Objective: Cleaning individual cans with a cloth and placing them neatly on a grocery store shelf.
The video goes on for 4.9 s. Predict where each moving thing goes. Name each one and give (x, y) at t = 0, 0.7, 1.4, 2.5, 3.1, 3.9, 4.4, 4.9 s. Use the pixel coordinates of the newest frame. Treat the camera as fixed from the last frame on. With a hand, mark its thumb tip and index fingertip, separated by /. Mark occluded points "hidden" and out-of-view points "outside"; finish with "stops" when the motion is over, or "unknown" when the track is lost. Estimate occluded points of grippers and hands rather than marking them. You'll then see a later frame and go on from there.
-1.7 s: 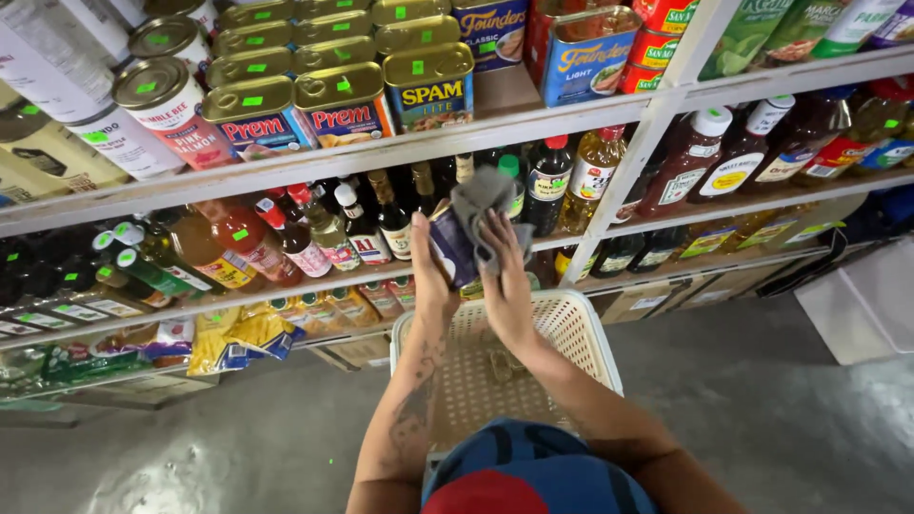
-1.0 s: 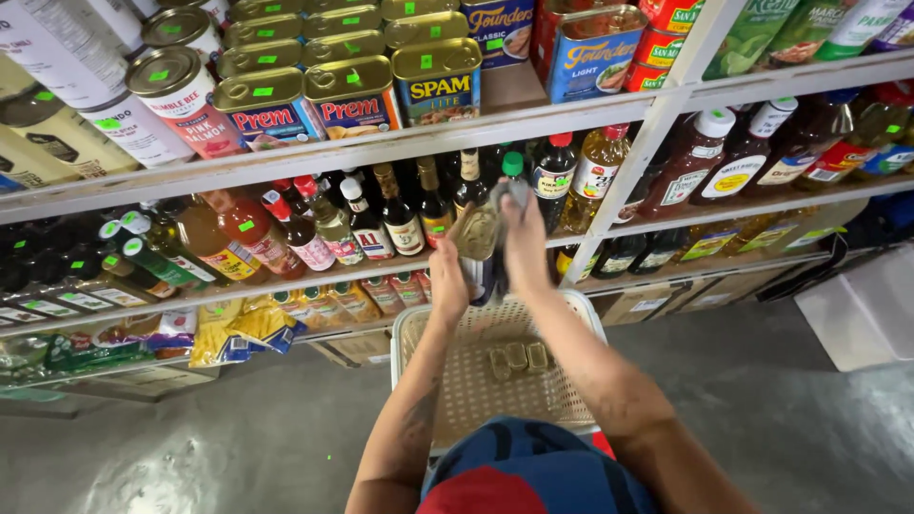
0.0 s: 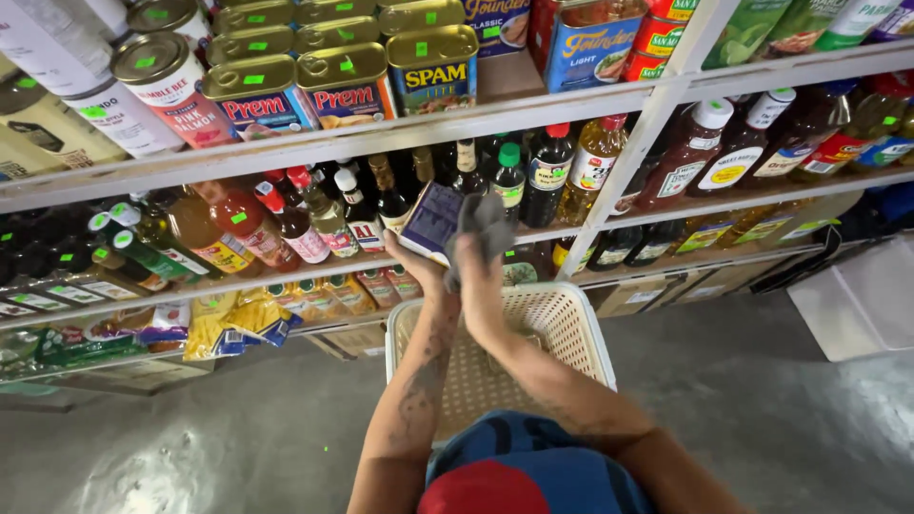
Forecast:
gray cleaning cloth: (483, 228) (514, 212) outside outside outside (569, 262) (560, 371) (545, 367)
dark blue Founders Classic can: (434, 226) (478, 193) outside outside outside hidden hidden hidden
dark blue Founders Classic can: (494, 351) (494, 351) (494, 351) (494, 351) (494, 351) (494, 351) (494, 351) (538, 334)
left hand: (386, 225)/(406, 204) (462, 200)/(438, 163) outside outside outside (493, 58)/(468, 32) (512, 365)/(513, 371) (521, 340)/(524, 349)
right hand: (463, 228)/(469, 231) (473, 229)/(496, 159) outside outside outside outside (545, 362)/(545, 347) (525, 345)/(534, 351)

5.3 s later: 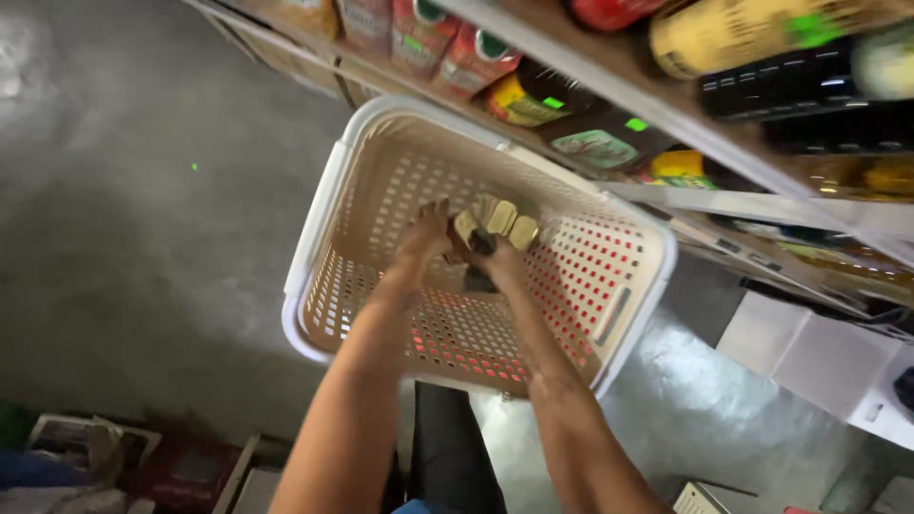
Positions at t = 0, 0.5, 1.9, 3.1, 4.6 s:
gray cleaning cloth: (481, 260) (530, 157) (773, 134) (722, 64) (847, 21)
dark blue Founders Classic can: (466, 233) (485, 183) (628, 60) (455, 23) (602, 40)
left hand: (458, 255)/(449, 200) (505, 218)/(509, 147) outside outside (764, 123)/outside
right hand: (459, 248)/(486, 233) (528, 170)/(545, 141) (804, 116)/(719, 99) (516, 181)/(649, 36) outside

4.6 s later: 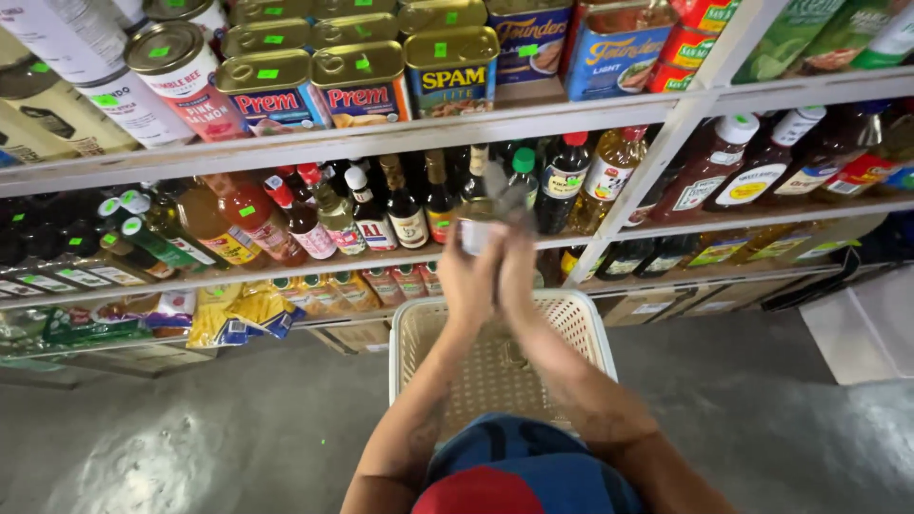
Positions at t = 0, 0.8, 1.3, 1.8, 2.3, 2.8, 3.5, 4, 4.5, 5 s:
gray cleaning cloth: (510, 207) (486, 209) (477, 198) (504, 235) (477, 232) (471, 226) (460, 211) (477, 222) (485, 234) (547, 221)
dark blue Founders Classic can: (478, 231) (470, 254) (467, 260) (468, 247) (453, 256) (441, 252) (449, 262) (452, 261) (432, 248) (472, 223)
left hand: (511, 230)/(469, 208) (454, 214)/(452, 204) (420, 218)/(453, 212) (422, 220)/(435, 212) (434, 229)/(433, 208) (403, 226)/(429, 217) (452, 264)/(427, 217) (438, 236)/(425, 212) (396, 228)/(433, 216) (491, 235)/(459, 212)
right hand: (512, 205)/(512, 183) (498, 232)/(498, 202) (476, 193)/(477, 202) (505, 214)/(482, 214) (458, 272)/(459, 242) (459, 242)/(445, 221) (455, 216)/(449, 189) (476, 222)/(457, 202) (461, 270)/(470, 234) (545, 208)/(548, 195)

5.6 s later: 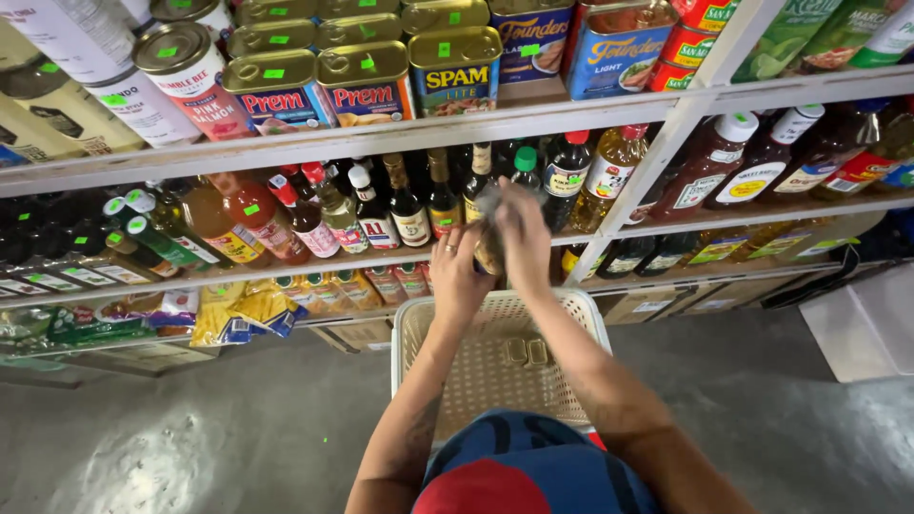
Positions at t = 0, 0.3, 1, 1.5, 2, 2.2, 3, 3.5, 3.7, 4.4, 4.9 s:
gray cleaning cloth: (496, 214) (522, 179) (499, 237) (471, 248) (511, 211) (597, 209) outside outside outside (649, 29) outside
dark blue Founders Classic can: (483, 248) (474, 232) (455, 229) (454, 249) (479, 253) (508, 212) outside outside outside outside (534, 35)
left hand: (496, 263)/(483, 228) (496, 236)/(466, 216) (415, 215)/(456, 212) (439, 221)/(450, 229) (449, 216)/(455, 213) (502, 198)/(472, 173) outside outside outside outside (523, 56)/outside
right hand: (494, 201)/(487, 182) (523, 193)/(529, 175) (481, 258)/(497, 236) (439, 252)/(438, 220) (483, 201)/(484, 195) (552, 198)/(552, 139) outside outside outside outside (564, 48)/outside

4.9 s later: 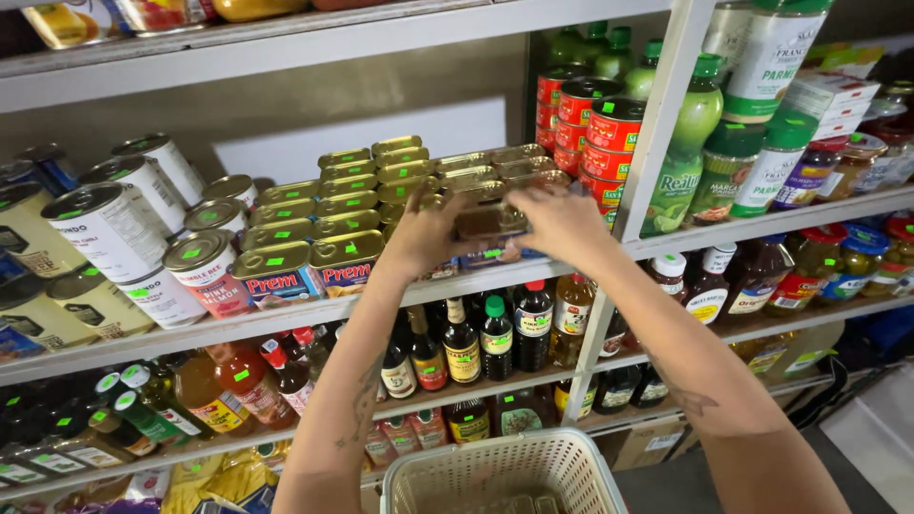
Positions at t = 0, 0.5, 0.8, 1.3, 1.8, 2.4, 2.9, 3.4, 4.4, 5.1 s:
gray cleaning cloth: (571, 207) (583, 203) (591, 208) (588, 218) (562, 244) (549, 252) (559, 493) (569, 509) outside (530, 422)
dark blue Founders Classic can: (488, 237) (490, 239) (491, 239) (490, 239) (504, 239) (498, 266) stops
cream corned beef can: (521, 507) (521, 507) (521, 507) (521, 507) (521, 507) (521, 507) (535, 513) outside outside (489, 455)
left hand: (482, 251)/(467, 207) (476, 254)/(462, 207) (478, 252)/(465, 212) (477, 252)/(464, 214) (493, 242)/(494, 224) (506, 265)/(491, 227) (548, 496)/(540, 468) outside outside (506, 468)/(487, 431)
right hand: (513, 241)/(509, 198) (520, 240)/(516, 211) (517, 237)/(515, 217) (518, 242)/(514, 211) (536, 242)/(537, 216) (529, 258)/(545, 221) (543, 470)/(547, 454) outside/(550, 482) outside/(528, 505) (485, 434)/(487, 413)

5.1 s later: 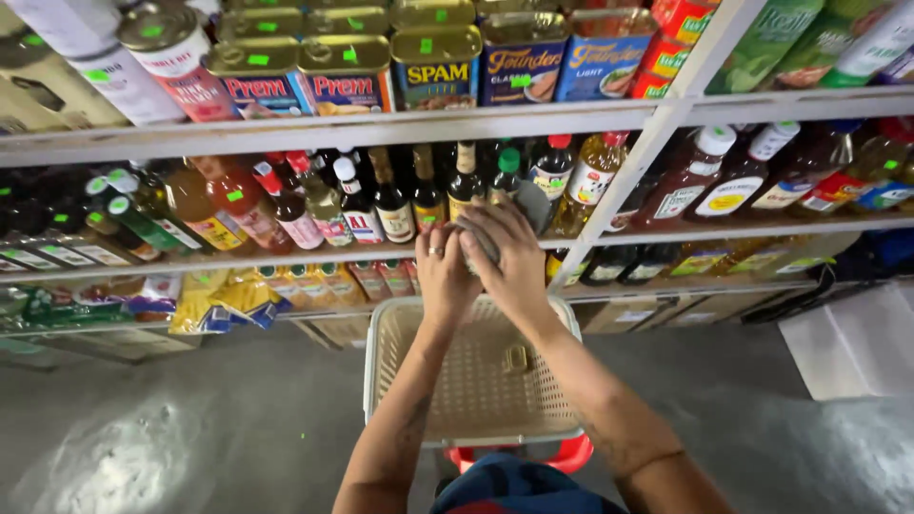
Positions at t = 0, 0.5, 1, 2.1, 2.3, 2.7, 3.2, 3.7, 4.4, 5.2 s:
gray cleaning cloth: (514, 217) (515, 176) (517, 233) (514, 238) (505, 227) (506, 237) (491, 212) (482, 247) (501, 222) (549, 238)
cream corned beef can: (468, 250) (476, 224) (464, 220) (473, 222) (475, 241) (454, 235) (481, 258) (456, 263) (479, 272) (469, 207)
left hand: (483, 269)/(470, 230) (461, 211)/(442, 205) (475, 198)/(445, 179) (455, 206)/(469, 208) (443, 206)/(468, 214) (404, 205)/(454, 207) (510, 279)/(466, 228) (429, 216)/(461, 225) (449, 225)/(459, 219) (446, 184)/(417, 167)
right hand: (466, 218)/(473, 206) (505, 169)/(494, 153) (496, 237)/(499, 198) (481, 243)/(488, 202) (487, 214)/(485, 182) (491, 237)/(495, 207) (475, 209)/(473, 201) (464, 255)/(455, 206) (485, 216)/(478, 206) (524, 225)/(526, 177)

